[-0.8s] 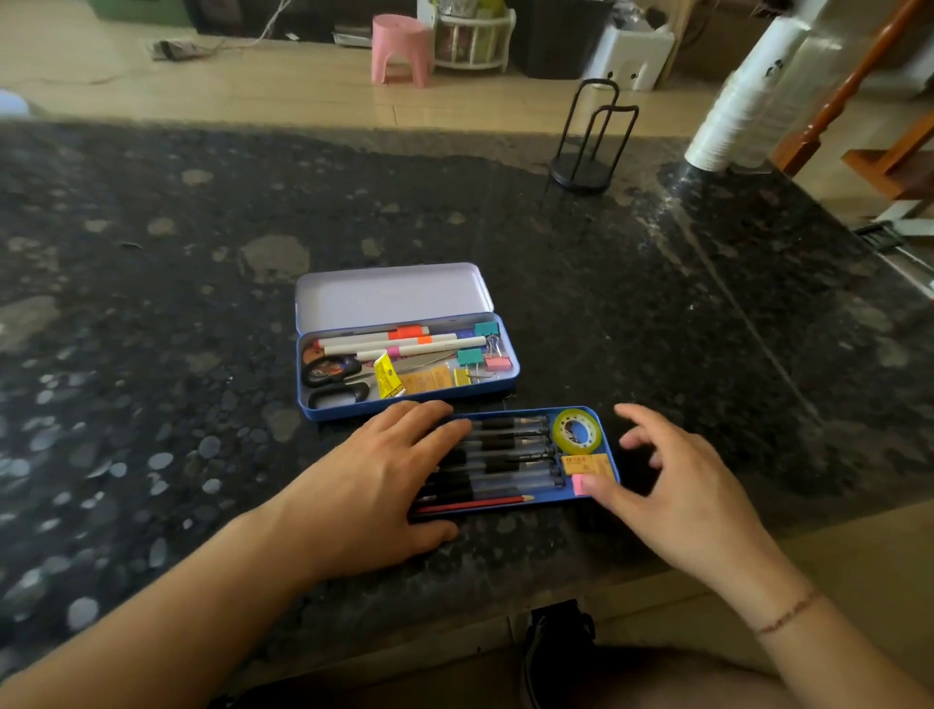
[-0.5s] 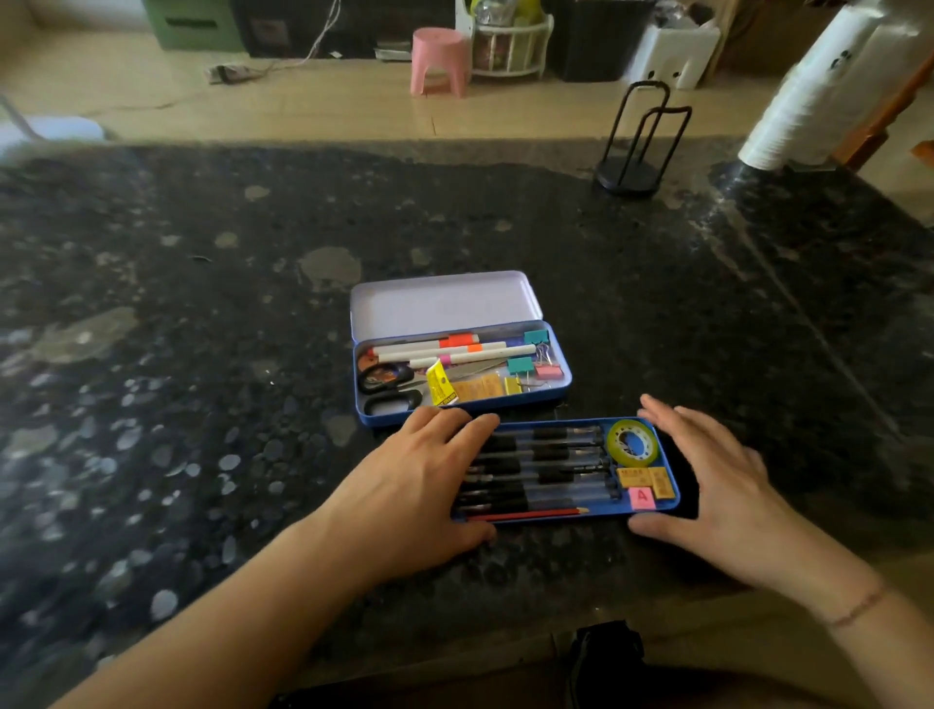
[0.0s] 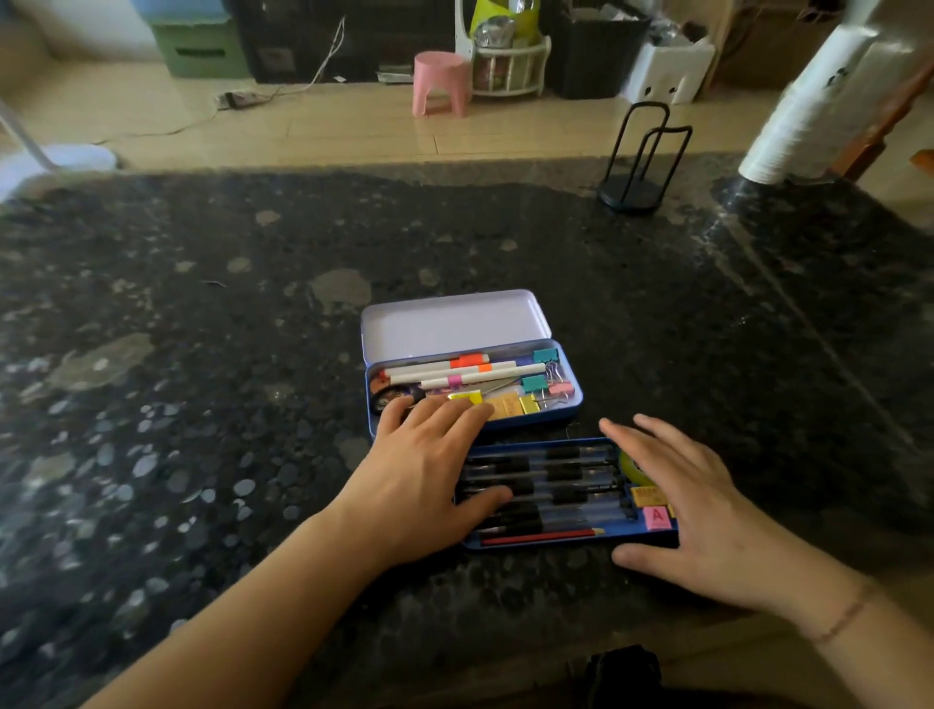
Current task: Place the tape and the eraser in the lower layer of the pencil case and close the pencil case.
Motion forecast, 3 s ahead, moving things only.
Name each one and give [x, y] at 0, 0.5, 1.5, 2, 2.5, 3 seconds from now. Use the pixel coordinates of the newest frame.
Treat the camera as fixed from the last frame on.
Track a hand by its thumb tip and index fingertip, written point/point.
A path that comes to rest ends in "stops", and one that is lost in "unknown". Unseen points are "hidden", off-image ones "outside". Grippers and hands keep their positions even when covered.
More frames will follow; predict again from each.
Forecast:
blue inner tray with pens, tape and erasers: [569, 494] [579, 489] [483, 362] [460, 374] [452, 385] [452, 385]
blue metal pencil case with hinged lid: [467, 367] [467, 367] [467, 367] [467, 367] [467, 367] [474, 386]
left hand: [516, 486]/[496, 402] [504, 469]/[501, 403] [416, 379]/[402, 310] [424, 432]/[400, 328] [422, 382]/[383, 317] [325, 317]/[357, 332]
right hand: [609, 562]/[610, 423] [632, 555]/[609, 413] [539, 424]/[524, 305] [521, 421]/[497, 318] [510, 364]/[510, 294] [624, 289]/[574, 292]

